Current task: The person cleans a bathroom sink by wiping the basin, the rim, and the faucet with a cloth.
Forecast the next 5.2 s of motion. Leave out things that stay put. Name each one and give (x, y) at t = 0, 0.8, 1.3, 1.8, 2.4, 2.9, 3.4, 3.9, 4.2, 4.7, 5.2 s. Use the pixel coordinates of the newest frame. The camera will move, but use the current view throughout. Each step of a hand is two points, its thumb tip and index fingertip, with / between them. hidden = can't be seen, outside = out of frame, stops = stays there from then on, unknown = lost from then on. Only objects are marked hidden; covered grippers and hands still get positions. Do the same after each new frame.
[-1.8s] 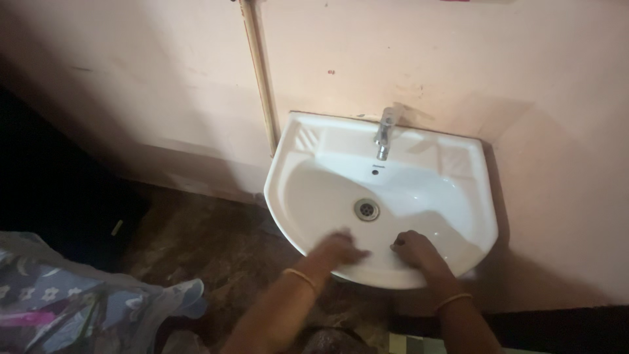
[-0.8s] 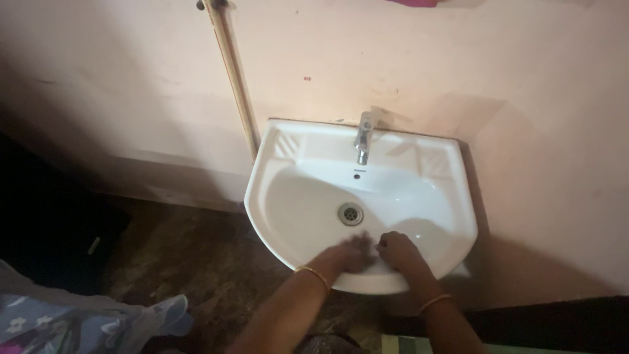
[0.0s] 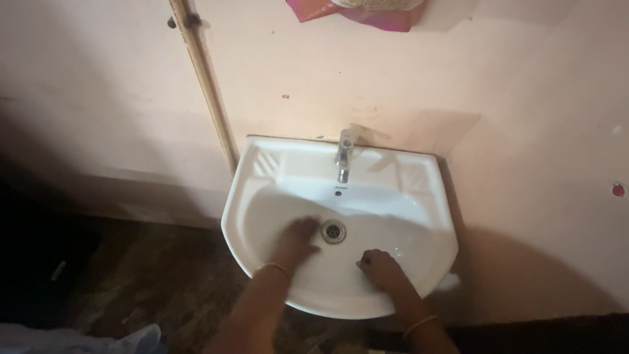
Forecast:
left hand: (316, 252)/(315, 221) (298, 261)/(290, 230) (370, 280)/(360, 266) (276, 240)/(267, 209) (293, 265)/(284, 242) (360, 283)/(344, 275) (266, 238)/(265, 214) (323, 283)/(313, 287) (325, 264)/(313, 226) (307, 276)/(307, 277) (305, 281)/(302, 278)
right hand: (358, 264)/(365, 263) (361, 258)/(366, 259) (363, 253)/(369, 254) (364, 251)/(369, 253) (365, 253)/(372, 254) (363, 255)/(368, 259) (356, 256)/(362, 256) (347, 256)/(356, 266) (315, 245)/(300, 252) (388, 270)/(386, 256) (311, 286)/(319, 284)

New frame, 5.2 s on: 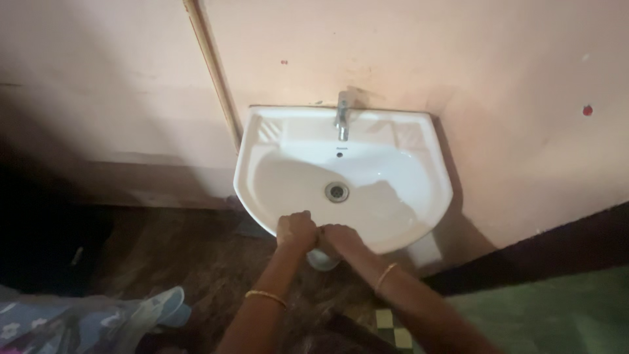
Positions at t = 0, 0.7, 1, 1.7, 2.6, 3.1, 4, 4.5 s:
small green scrub cloth: hidden hidden hidden hidden (371, 179) (305, 173) (340, 155) (343, 153)
left hand: (312, 232)/(310, 231) (311, 236)/(307, 238) (310, 238)/(309, 239) (309, 235)/(309, 239) (290, 212)/(281, 207) (288, 212)/(282, 208) (282, 211)/(277, 211) (281, 210)/(277, 208)
right hand: (318, 240)/(325, 239) (316, 234)/(321, 231) (394, 214)/(398, 193) (377, 217)/(381, 212) (370, 178)/(372, 176) (313, 177)/(310, 168) (343, 158)/(346, 151) (347, 161)/(349, 152)

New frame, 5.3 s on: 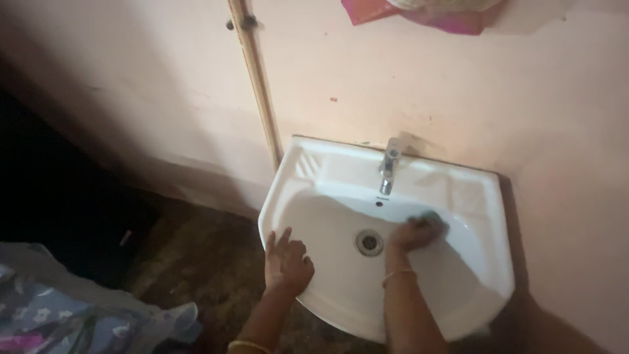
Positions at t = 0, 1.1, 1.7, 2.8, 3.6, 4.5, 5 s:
small green scrub cloth: (428, 219) (328, 202) (320, 194) (389, 212) (334, 221) (352, 241) (373, 227)
right hand: (422, 218)/(424, 214) (336, 214)/(328, 200) (328, 213)/(317, 195) (384, 218)/(382, 210) (348, 235)/(345, 227) (353, 235)/(358, 236) (370, 226)/(378, 226)

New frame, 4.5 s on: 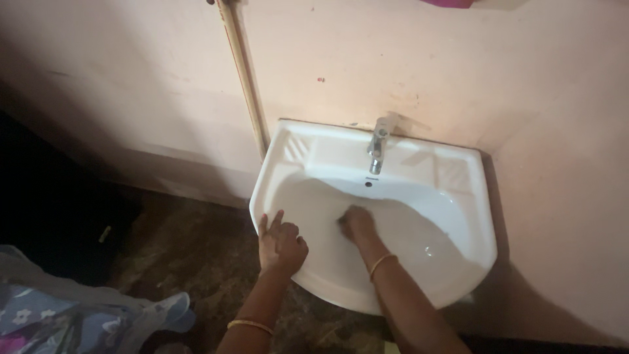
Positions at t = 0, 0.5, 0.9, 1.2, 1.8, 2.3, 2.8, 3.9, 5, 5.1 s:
small green scrub cloth: (343, 223) (363, 208) (378, 203) (385, 205) (373, 182) (391, 164) (387, 161) (387, 155) (388, 171) (394, 172)
right hand: (344, 217)/(349, 218) (360, 208)/(368, 207) (377, 207)/(380, 205) (382, 204)/(387, 205) (377, 191)/(381, 190) (393, 178)/(386, 164) (396, 177)/(387, 161) (389, 173)/(381, 156) (400, 192)/(386, 173) (405, 194)/(391, 174)

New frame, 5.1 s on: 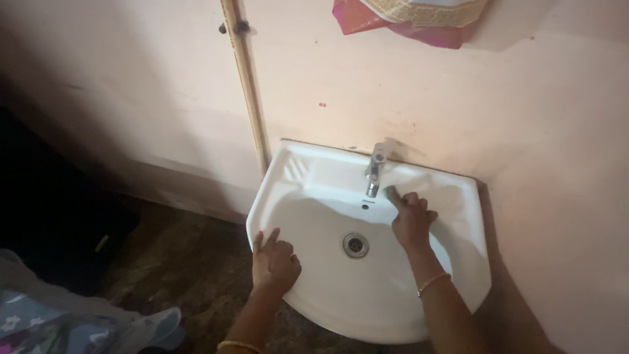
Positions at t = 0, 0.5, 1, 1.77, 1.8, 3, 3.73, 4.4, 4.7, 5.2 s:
small green scrub cloth: (391, 193) (403, 185) (379, 191) (358, 176) (361, 173) (356, 163) (365, 168) (330, 162) (342, 162) (299, 157)
right hand: (401, 215)/(388, 194) (410, 204)/(398, 185) (375, 209)/(369, 197) (334, 190)/(359, 176) (334, 185)/(360, 174) (321, 172)/(354, 164) (325, 170)/(360, 162) (303, 169)/(330, 156) (335, 173)/(334, 163) (294, 165)/(302, 149)

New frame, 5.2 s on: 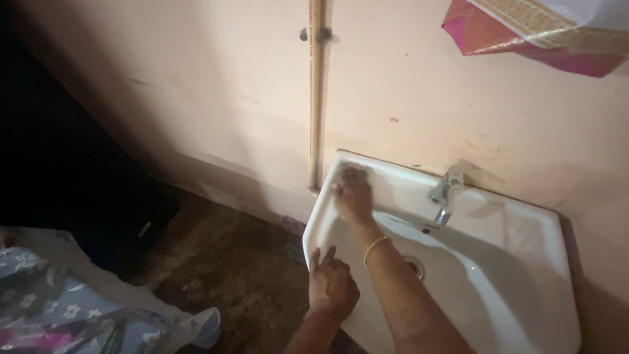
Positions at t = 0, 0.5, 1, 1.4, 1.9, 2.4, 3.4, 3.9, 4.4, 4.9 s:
small green scrub cloth: (352, 172) (342, 189) (354, 181) (349, 192) (344, 179) (372, 174) (370, 176) (375, 178) (336, 191) (336, 190)
right hand: (346, 180)/(355, 164) (346, 205)/(342, 186) (361, 196)/(355, 181) (356, 203)/(350, 187) (336, 199)/(338, 182) (366, 188)/(370, 172) (367, 188)/(369, 174) (373, 193)/(375, 177) (339, 210)/(339, 191) (335, 212)/(337, 191)

